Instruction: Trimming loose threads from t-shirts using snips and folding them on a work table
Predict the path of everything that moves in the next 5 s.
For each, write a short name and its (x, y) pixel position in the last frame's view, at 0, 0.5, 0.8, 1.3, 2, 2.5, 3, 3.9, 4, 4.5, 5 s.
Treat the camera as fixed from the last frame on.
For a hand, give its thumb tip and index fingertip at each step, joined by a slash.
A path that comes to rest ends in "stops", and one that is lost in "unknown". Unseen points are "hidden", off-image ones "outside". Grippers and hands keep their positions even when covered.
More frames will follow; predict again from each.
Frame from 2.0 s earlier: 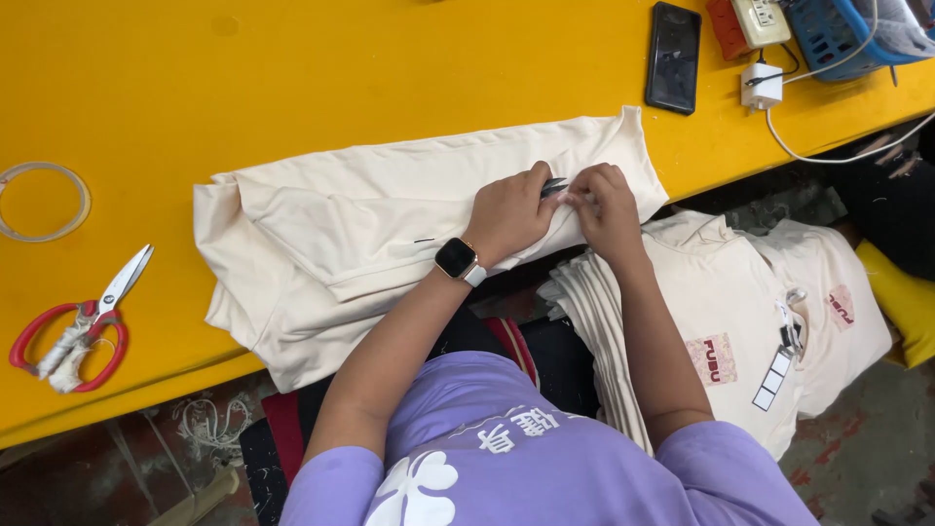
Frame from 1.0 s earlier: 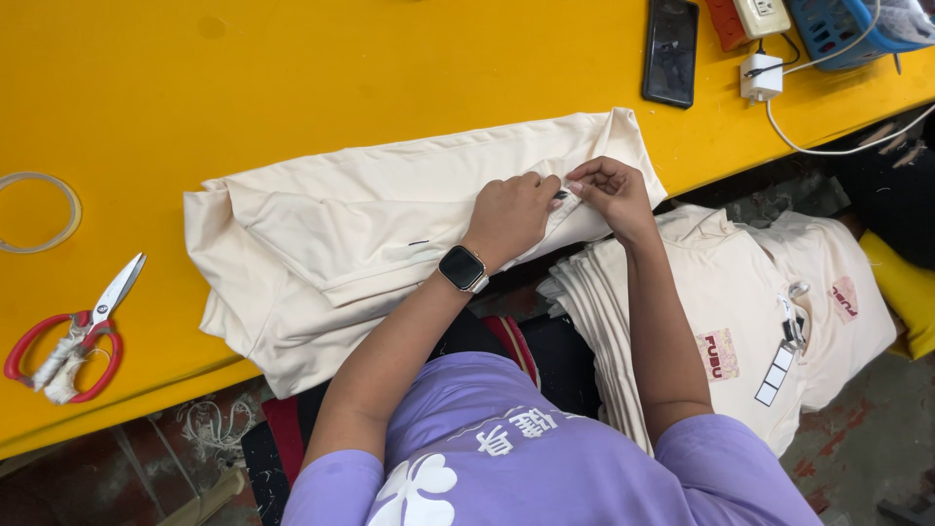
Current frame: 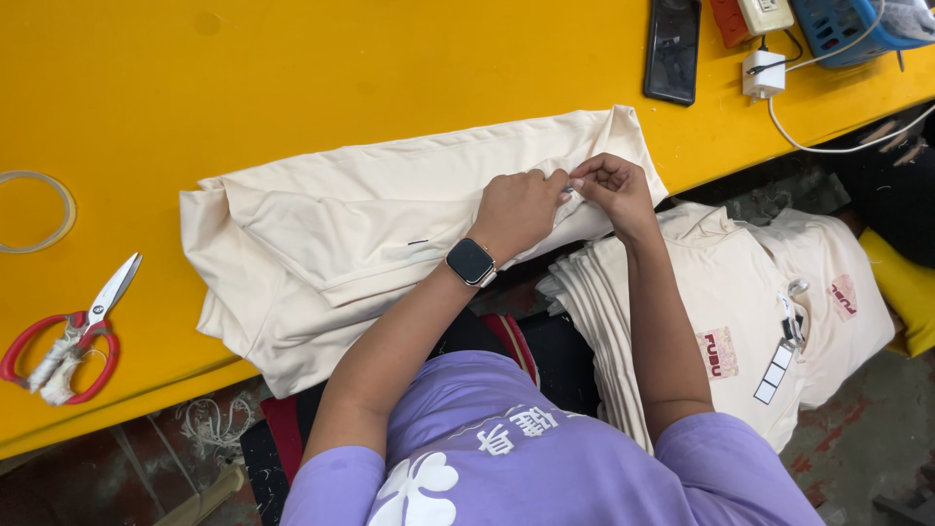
small black thread snips: (564, 191) (557, 188) (553, 186) (559, 189) (559, 185) (560, 185) (564, 186) (567, 187) (563, 181) (568, 186) (541, 176)
left hand: (560, 196)/(555, 187) (559, 195)/(555, 188) (557, 195)/(543, 184) (555, 195)/(548, 186) (554, 190)/(548, 186) (556, 192)/(548, 185) (559, 194)/(555, 184) (560, 192)/(558, 184) (558, 188)/(553, 181) (561, 192)/(560, 182) (568, 202)/(538, 177)

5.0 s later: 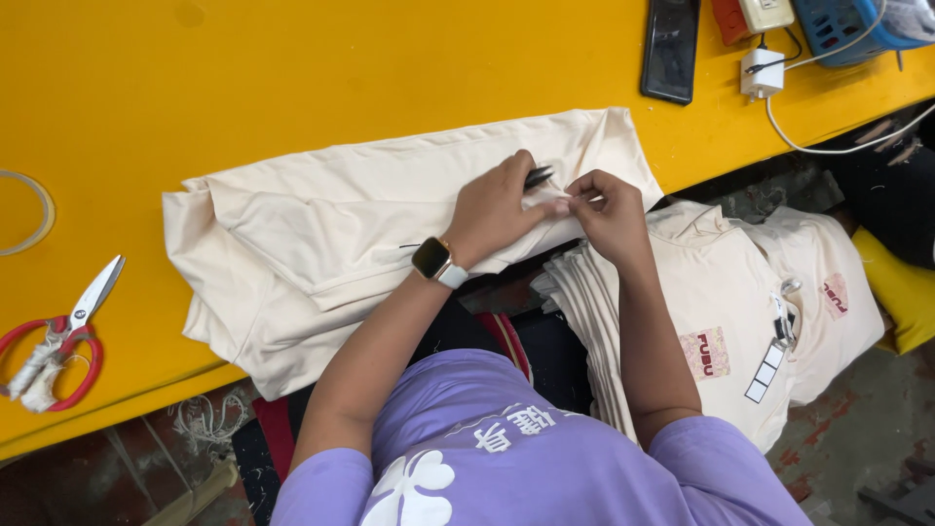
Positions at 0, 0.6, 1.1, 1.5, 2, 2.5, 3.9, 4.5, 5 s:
cream t-shirt: (403, 228) (392, 238) (387, 240) (388, 241) (388, 239) (388, 239) (384, 220) (371, 229) (368, 229)
small black thread snips: (535, 178) (480, 216) (486, 250) (475, 240) (473, 236) (466, 241) (447, 243) (473, 262) (476, 258)
left hand: (562, 205)/(532, 179) (514, 218)/(493, 217) (521, 255)/(513, 249) (504, 243)/(497, 241) (505, 245)/(497, 241) (487, 251)/(471, 222) (469, 253)/(467, 221) (485, 273)/(475, 247) (480, 266)/(473, 252)
right hand: (569, 199)/(569, 189) (540, 242)/(544, 239) (532, 251)/(538, 250) (525, 254)/(532, 256) (524, 251)/(527, 253) (526, 253)/(525, 257) (508, 255)/(535, 236) (513, 263)/(539, 247) (513, 260)/(538, 248)

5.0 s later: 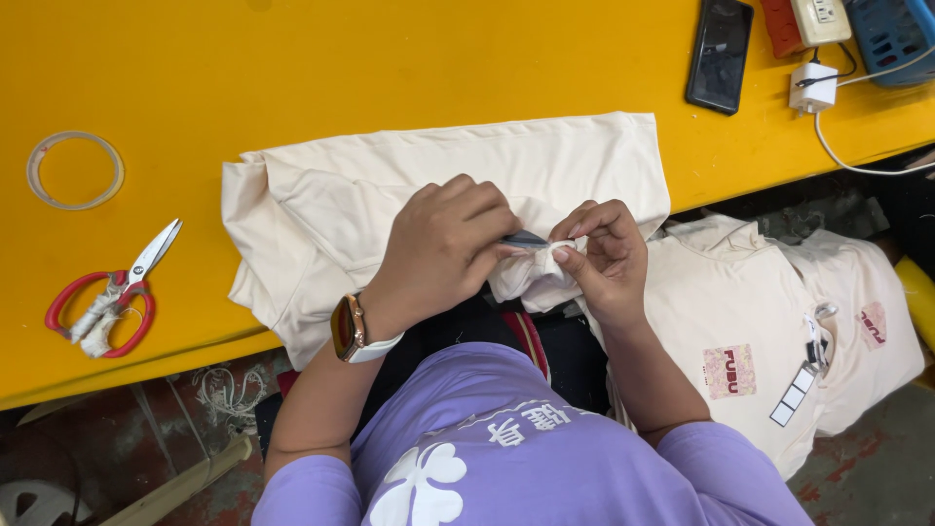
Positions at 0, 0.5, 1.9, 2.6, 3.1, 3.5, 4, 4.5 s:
cream t-shirt: (416, 205) (424, 211) (423, 209) (424, 209) (438, 223) stops
small black thread snips: (519, 240) (505, 230) (510, 243) (526, 246) (407, 234) (384, 216) (319, 217) (343, 213)
left hand: (522, 248)/(516, 234) (527, 237)/(532, 229) (536, 261)/(510, 226) (535, 254)/(518, 238) (437, 261)/(395, 235) (398, 247)/(375, 219) (337, 205)/(327, 194) (357, 208)/(335, 199)
right hand: (552, 247)/(577, 237) (554, 244)/(575, 228) (548, 252)/(579, 246) (551, 251)/(576, 244) (600, 161)/(602, 134) (553, 158)/(565, 144) (599, 164)/(603, 152) (504, 478)/(518, 431)

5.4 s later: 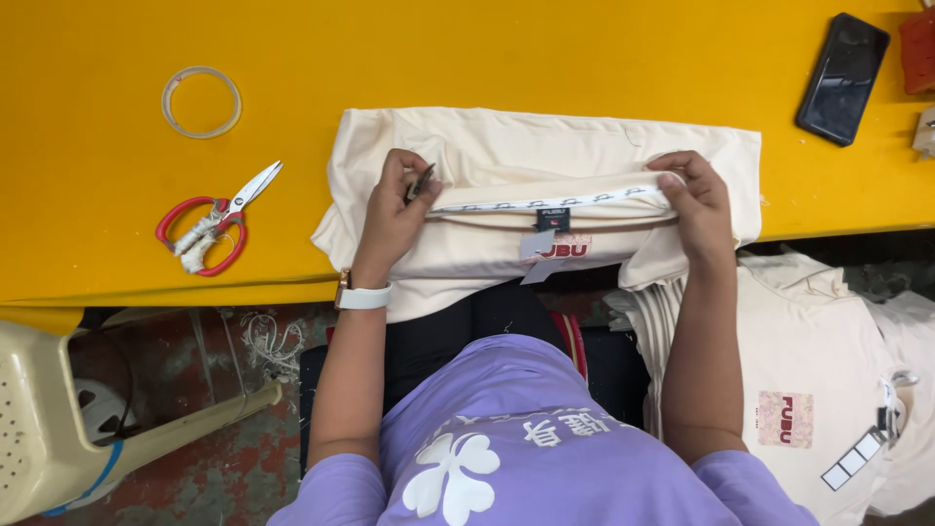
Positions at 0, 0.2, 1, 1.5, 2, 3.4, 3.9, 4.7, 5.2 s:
cream t-shirt: (526, 202) (527, 201) (524, 207) (513, 201) (508, 199) stops
small black thread snips: (419, 183) (421, 178) (434, 171) (582, 218) (598, 216) (579, 209) (590, 208) (570, 194) (568, 192)
left hand: (438, 182)/(424, 168) (437, 177)/(425, 170) (444, 180)/(436, 170) (568, 224)/(592, 209) (569, 206)/(592, 203) (586, 219)/(579, 201) (577, 213)/(579, 210) (573, 201)/(567, 191) (572, 209)/(566, 189)
right hand: (665, 172)/(658, 159) (645, 169)/(641, 161) (641, 207)/(635, 191) (604, 220)/(608, 208) (593, 228)/(602, 225) (609, 199)/(608, 206) (606, 201)/(609, 206) (598, 206)/(601, 208) (580, 221)/(587, 217)

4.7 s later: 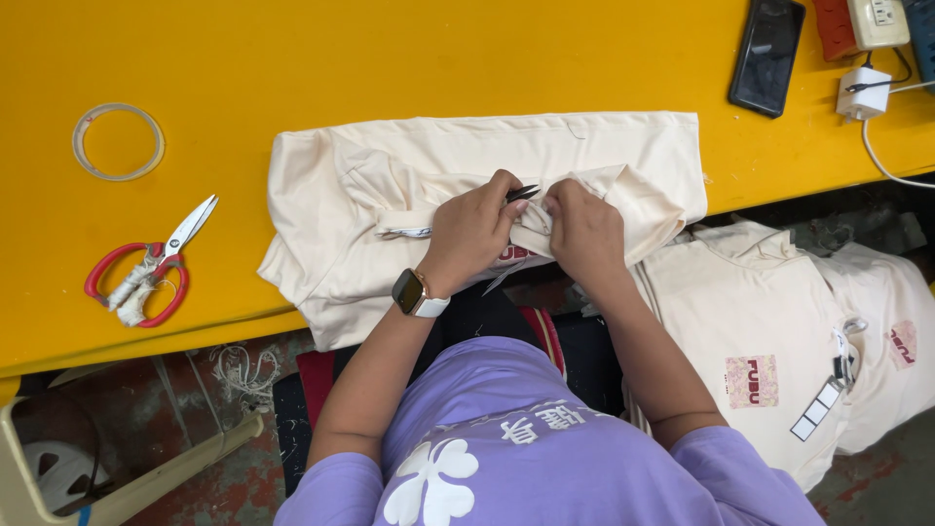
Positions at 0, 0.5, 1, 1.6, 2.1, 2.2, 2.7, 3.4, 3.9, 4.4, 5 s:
small black thread snips: (519, 193) (517, 190) (538, 188) (528, 192) (533, 203) (534, 203) (531, 202) (530, 208) (543, 200) (535, 214) (503, 211)
left hand: (522, 200)/(515, 190) (523, 206)/(514, 187) (512, 192)/(532, 179) (528, 202)/(527, 182) (532, 207)/(530, 200) (531, 212)/(530, 198) (527, 210)/(526, 200) (528, 218)/(528, 205) (549, 223)/(539, 193) (529, 216)/(522, 206) (518, 219)/(518, 208)
right hand: (549, 200)/(553, 201) (533, 217)/(540, 212) (538, 221)/(545, 217) (533, 229)/(540, 224) (534, 231)/(544, 225) (535, 231)/(546, 224) (534, 231)/(542, 224) (533, 232)/(542, 223) (531, 232)/(538, 226) (530, 234)/(541, 229) (553, 224)/(554, 208)

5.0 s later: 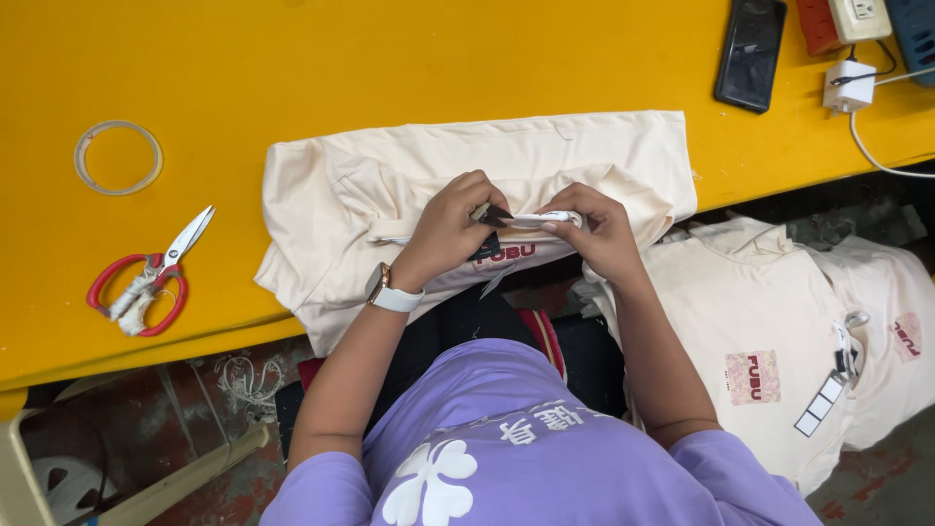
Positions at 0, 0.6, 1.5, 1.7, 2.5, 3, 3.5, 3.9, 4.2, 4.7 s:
cream t-shirt: (456, 205) (453, 208) (454, 209) (455, 210) (455, 209) (469, 216) (462, 225) (457, 226) (446, 227) (472, 230)
small black thread snips: (491, 216) (530, 275) (526, 236) (500, 222) (497, 233) (415, 211) (364, 235) (355, 242) (330, 258) (396, 266)
left hand: (505, 224)/(504, 213) (525, 240)/(538, 233) (532, 244)/(520, 225) (534, 253)/(511, 219) (521, 243)/(505, 230) (440, 220)/(420, 193) (396, 220)/(373, 212) (388, 215)/(373, 206) (390, 258)/(362, 214) (429, 227)/(412, 189)
right hand: (541, 228)/(541, 212) (534, 233)/(540, 231) (529, 241)/(537, 233) (538, 235)/(542, 232) (537, 245)/(543, 227) (603, 211)/(628, 194) (443, 212)/(441, 220) (460, 203)/(455, 213) (512, 280)/(509, 254) (423, 332)/(432, 300)

